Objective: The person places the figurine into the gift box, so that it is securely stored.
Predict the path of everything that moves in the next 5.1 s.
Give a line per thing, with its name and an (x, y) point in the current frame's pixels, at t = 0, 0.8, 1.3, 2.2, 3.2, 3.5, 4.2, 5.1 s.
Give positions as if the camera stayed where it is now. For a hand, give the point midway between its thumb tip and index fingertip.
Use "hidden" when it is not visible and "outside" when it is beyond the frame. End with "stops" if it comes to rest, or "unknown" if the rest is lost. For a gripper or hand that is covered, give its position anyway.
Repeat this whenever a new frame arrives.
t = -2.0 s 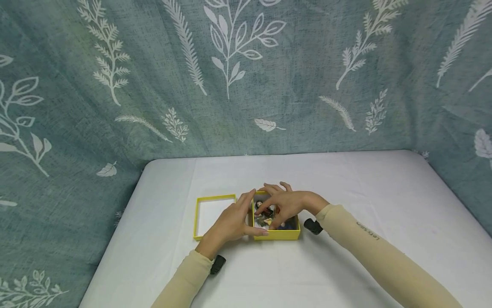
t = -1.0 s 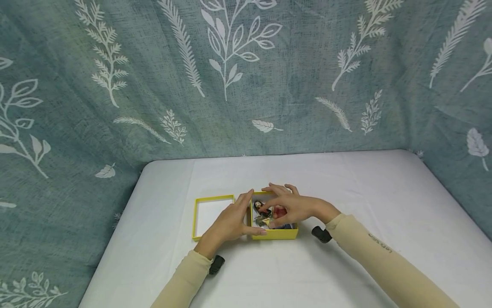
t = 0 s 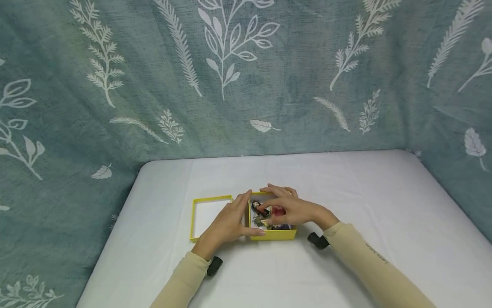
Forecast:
yellow box lid with white interior: (211, 217) (211, 217) (211, 217) (212, 218) (210, 218) (209, 218) (208, 212) (242, 194)
left hand: (264, 208) (244, 202) (209, 213) (203, 217) (203, 216) (204, 215) (203, 209) (233, 194)
right hand: (268, 214) (267, 202) (245, 213) (226, 224) (231, 221) (231, 221) (230, 214) (269, 193)

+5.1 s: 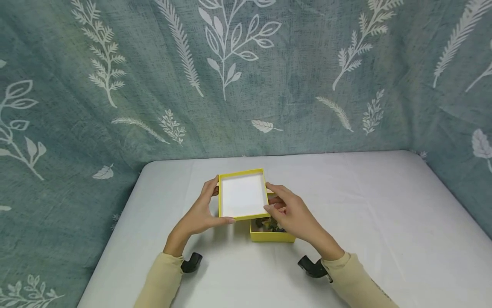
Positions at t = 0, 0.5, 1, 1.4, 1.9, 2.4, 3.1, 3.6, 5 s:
yellow box lid with white interior: (243, 195) (254, 192) (259, 183) (261, 180) (260, 184) (262, 186) (266, 194) (265, 197) (271, 210)
left hand: (234, 195) (246, 194) (247, 192) (248, 192) (243, 195) (247, 203) (255, 198) (256, 199) (263, 213)
right hand: (270, 194) (280, 192) (282, 186) (286, 184) (287, 191) (282, 190) (284, 195) (285, 198) (291, 211)

